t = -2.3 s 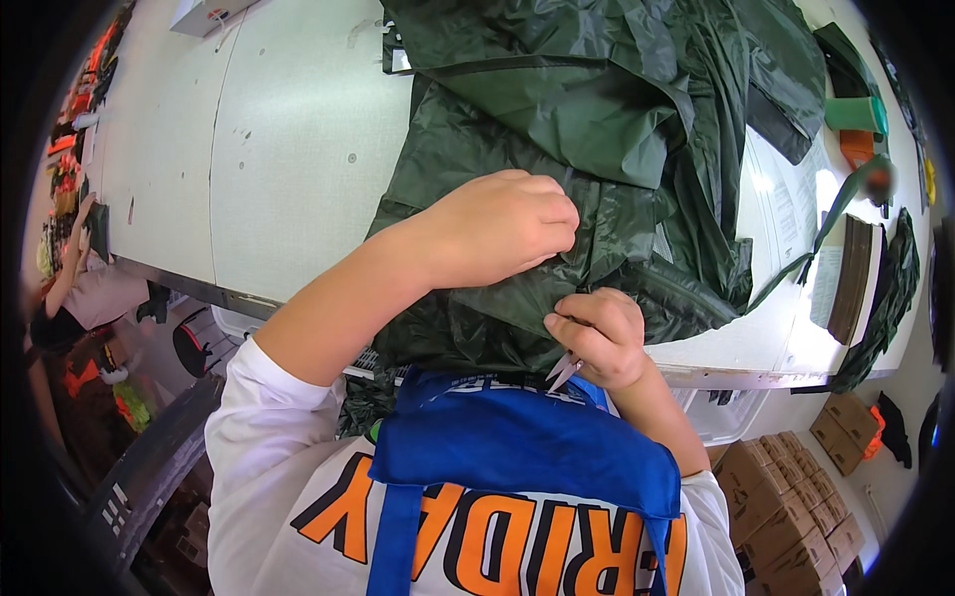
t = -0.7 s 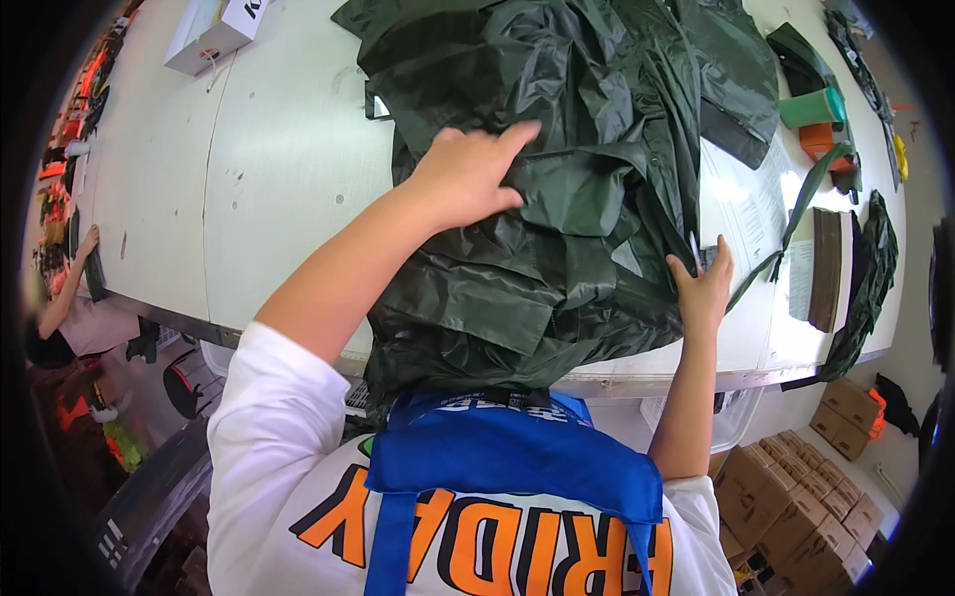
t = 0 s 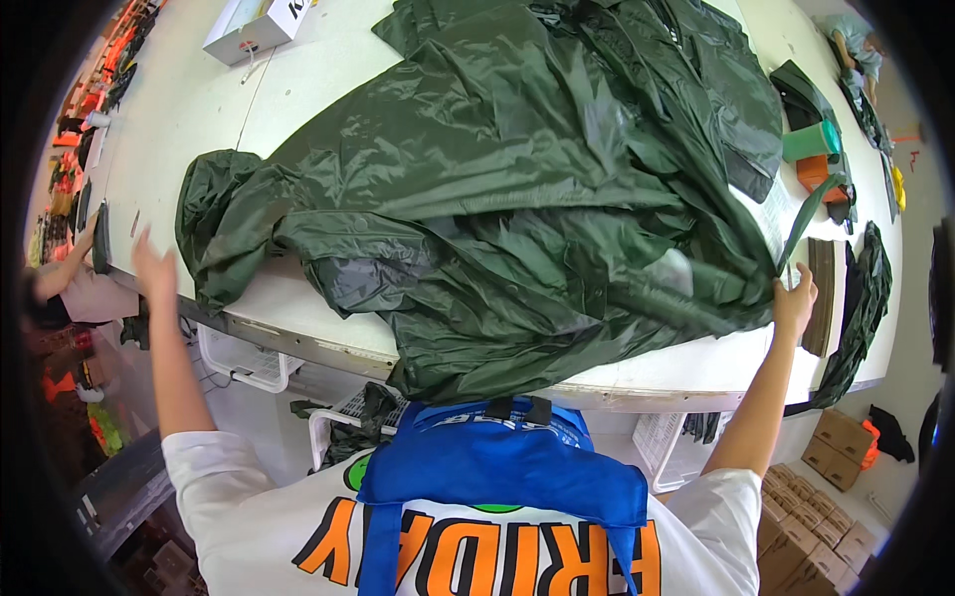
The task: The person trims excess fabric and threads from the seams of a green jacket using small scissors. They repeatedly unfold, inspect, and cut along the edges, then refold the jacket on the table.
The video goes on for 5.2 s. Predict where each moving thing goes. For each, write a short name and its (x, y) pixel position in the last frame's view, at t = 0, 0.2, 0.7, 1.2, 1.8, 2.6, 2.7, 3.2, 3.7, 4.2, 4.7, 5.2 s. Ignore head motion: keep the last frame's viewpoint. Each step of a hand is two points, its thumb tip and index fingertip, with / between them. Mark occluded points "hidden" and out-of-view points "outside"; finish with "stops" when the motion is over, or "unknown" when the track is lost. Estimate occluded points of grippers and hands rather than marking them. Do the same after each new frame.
dark green jacket: (500, 209) (509, 209) (511, 202) (467, 257) (482, 274) (469, 274) (466, 250) (463, 277) (477, 294) (477, 300) (478, 289) (489, 271)
small thread scissors: (789, 279) hidden hidden hidden (714, 232) (641, 232) (652, 228) (664, 246) (617, 299) (613, 305) (668, 260) hidden
left hand: (169, 249)/(150, 229) (428, 208)/(431, 148) (178, 134)/(192, 116) (371, 292)/(312, 224) (431, 170)/(469, 188) (519, 318)/(524, 256) (511, 287)/(518, 237) (460, 223)/(520, 242) (477, 240)/(531, 257) (489, 244)/(541, 261) (483, 218)/(534, 237) (473, 282)/(484, 216)
right hand: (783, 274)/(799, 263) (630, 306)/(651, 262) (694, 219)/(712, 195) (721, 259)/(722, 240) (688, 235)/(696, 212) (616, 244)/(623, 238) (625, 248)/(625, 240) (637, 265)/(641, 233) (605, 321)/(622, 277) (608, 323)/(621, 291) (629, 292)/(645, 227) (697, 222)/(698, 219)

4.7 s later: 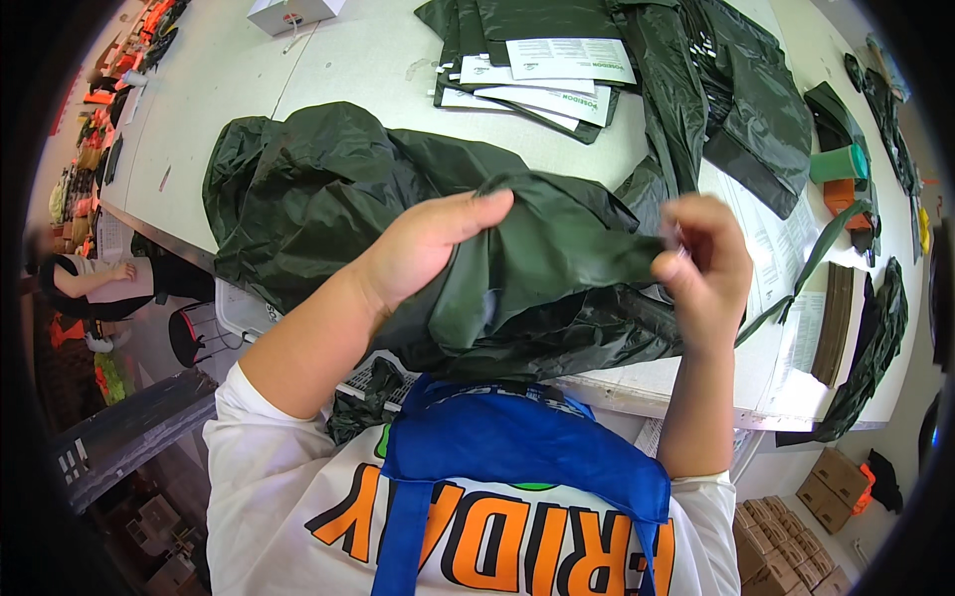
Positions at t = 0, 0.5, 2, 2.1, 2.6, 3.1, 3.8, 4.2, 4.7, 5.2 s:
dark green jacket: (485, 253) (498, 237) (439, 255) (441, 251) (418, 240) (437, 244) (436, 249) (437, 253) (435, 253) (462, 247)
small thread scissors: (675, 241) hidden (584, 355) (570, 365) (499, 385) (576, 261) (551, 279) (553, 276) (566, 276) (698, 97)
left hand: (496, 183)/(545, 210) (480, 244)/(498, 183) (402, 317)/(427, 267) (400, 312)/(422, 272) (526, 285)/(503, 261) (527, 322)/(531, 311) (537, 336)/(536, 332) (536, 338)/(537, 335) (535, 340)/(539, 332) (532, 342)/(534, 326)
right hand: (633, 268)/(654, 208) (708, 210)/(709, 207) (545, 364)/(549, 343) (539, 368)/(541, 355) (511, 383)/(507, 371) (569, 278)/(577, 254) (556, 292)/(566, 269) (556, 291)/(565, 264) (561, 295)/(568, 268) (677, 102)/(673, 105)

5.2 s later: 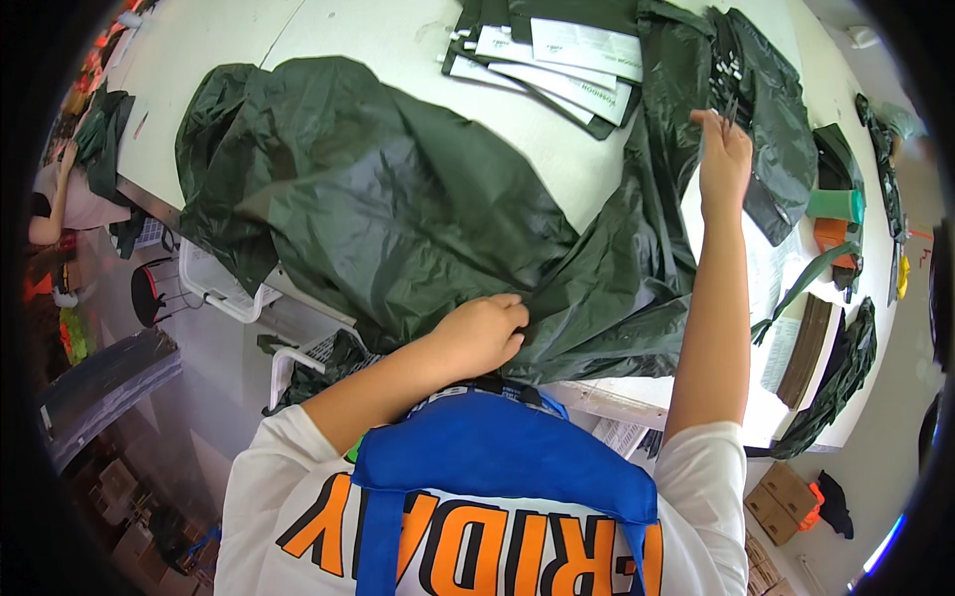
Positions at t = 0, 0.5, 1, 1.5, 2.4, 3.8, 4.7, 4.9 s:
dark green jacket: (455, 231) (361, 183) (394, 207) (409, 207) (394, 214) stops
small thread scissors: (727, 119) (522, 321) (718, 278) (707, 271) (595, 376) (593, 403) (606, 359) (606, 358)
left hand: (517, 340)/(521, 324) (482, 143)/(494, 125) (514, 216)/(502, 147) (516, 300)/(494, 286) (518, 332)/(531, 268) (520, 324)/(501, 287) (521, 331)/(490, 299) (521, 324)/(485, 290)
right hand: (705, 120)/(698, 121) (529, 309)/(513, 305) (686, 273)/(665, 250) (675, 284)/(666, 237) (584, 359)/(575, 329) (585, 361)/(593, 340) (594, 376)/(629, 351) (597, 372)/(631, 351)

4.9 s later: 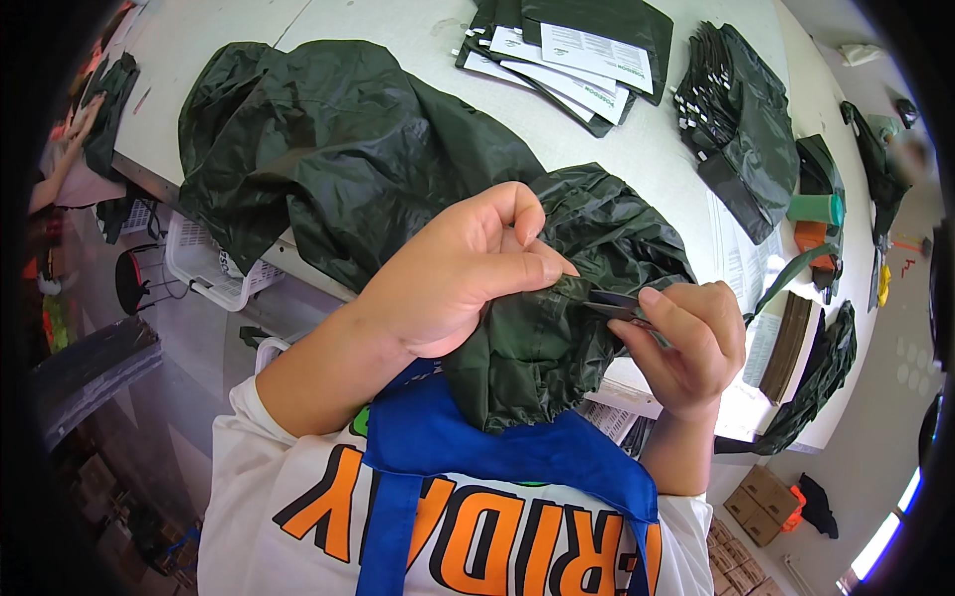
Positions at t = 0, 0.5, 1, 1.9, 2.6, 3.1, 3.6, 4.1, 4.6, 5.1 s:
dark green jacket: (418, 186) (419, 183) (420, 182) (419, 185) (433, 173) (484, 219) (465, 206) (435, 196) (477, 142) (482, 172)
small thread scissors: (624, 307) (618, 304) (630, 308) (604, 307) (707, 301) hidden hidden hidden (870, 218) hidden
left hand: (557, 267)/(524, 237) (565, 267)/(529, 245) (559, 262)/(533, 238) (559, 266)/(525, 242) (542, 316)/(543, 252) unknown
right hand: (613, 324)/(648, 295) (603, 321)/(640, 291) (609, 328)/(645, 296) (600, 329)/(630, 298) (683, 293)/(697, 258) (717, 311)/(711, 315) (693, 308)/(686, 300) (687, 302)/(680, 293) (807, 154)/(814, 150) (617, 347)/(621, 352)

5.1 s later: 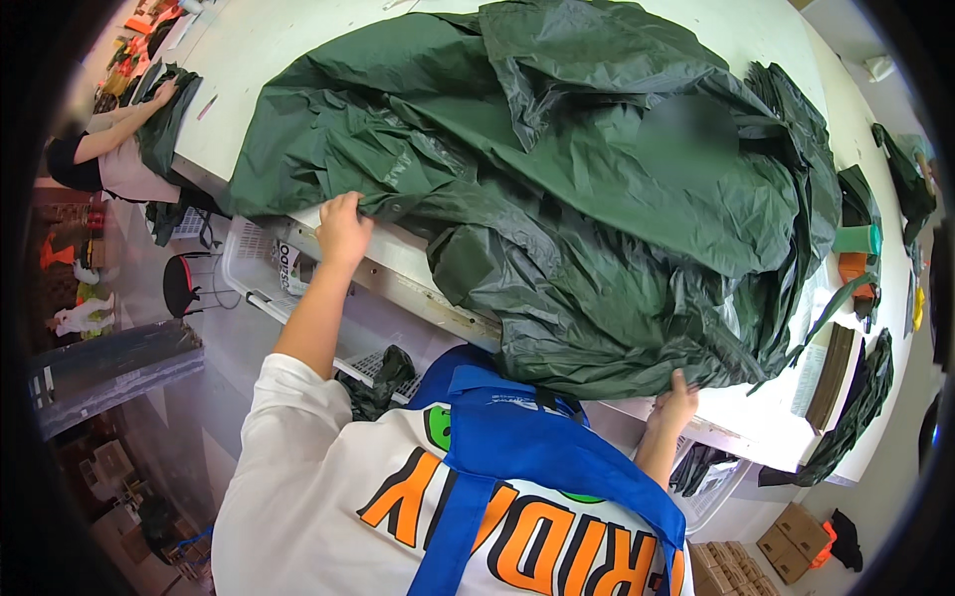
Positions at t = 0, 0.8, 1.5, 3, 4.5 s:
dark green jacket: (567, 209) (594, 237) (546, 220) (480, 239) (498, 233)
small thread scissors: hidden hidden (712, 278) (511, 211) (581, 155)
left hand: (361, 220)/(358, 196) (536, 162)/(520, 164) (347, 126)/(388, 115) (389, 287)/(359, 290) (441, 233)/(433, 233)
right hand: (684, 376)/(687, 381) (784, 339)/(792, 335) (716, 253)/(707, 229) (509, 231)/(507, 219) (548, 202)/(541, 195)

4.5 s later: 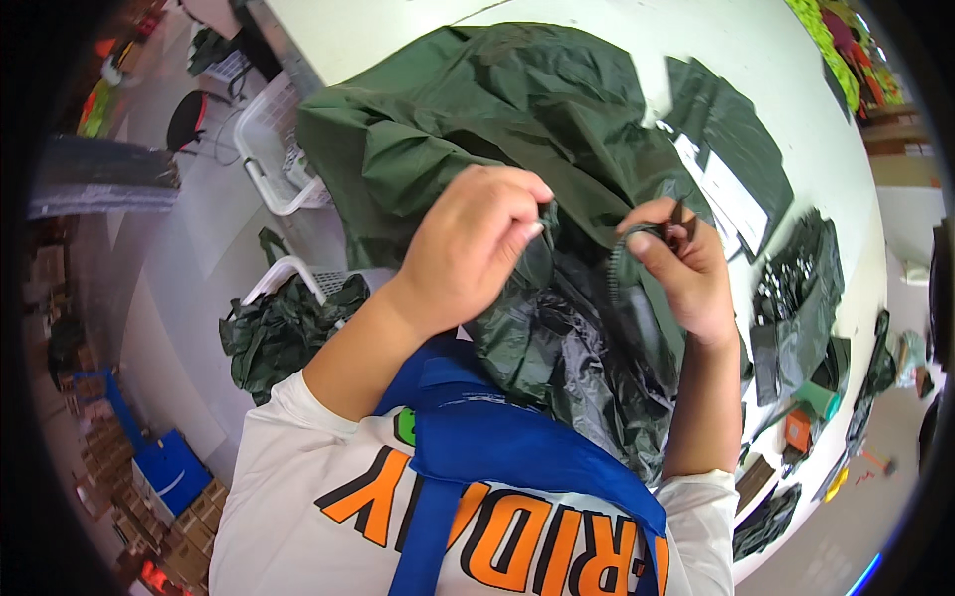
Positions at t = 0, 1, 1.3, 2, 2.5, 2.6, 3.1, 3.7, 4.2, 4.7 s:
dark green jacket: (552, 238) (680, 260) (631, 320) (647, 325) (618, 305) (622, 309) (659, 302) (634, 306) (594, 272) (598, 293)
small thread scissors: (680, 225) (652, 292) (660, 370) (661, 438) (677, 517) (679, 531) (623, 215) (659, 483) (652, 438) (651, 431)
left hand: (524, 217)/(520, 214) (609, 314)/(587, 282) (509, 221)/(490, 215) (568, 80)/(572, 84) (555, 84)/(560, 87) (566, 100)/(573, 96) (587, 172)/(611, 141) outside (629, 348)/(640, 331) (611, 373)/(610, 366)
right hand: (629, 245)/(625, 235) (634, 291)/(658, 267) (739, 407)/(754, 390) (666, 448)/(674, 430) (650, 542)/(655, 536) (674, 525)/(682, 520) (595, 215)/(592, 229) (654, 479)/(653, 490) (644, 443)/(651, 442) (641, 438)/(649, 435)

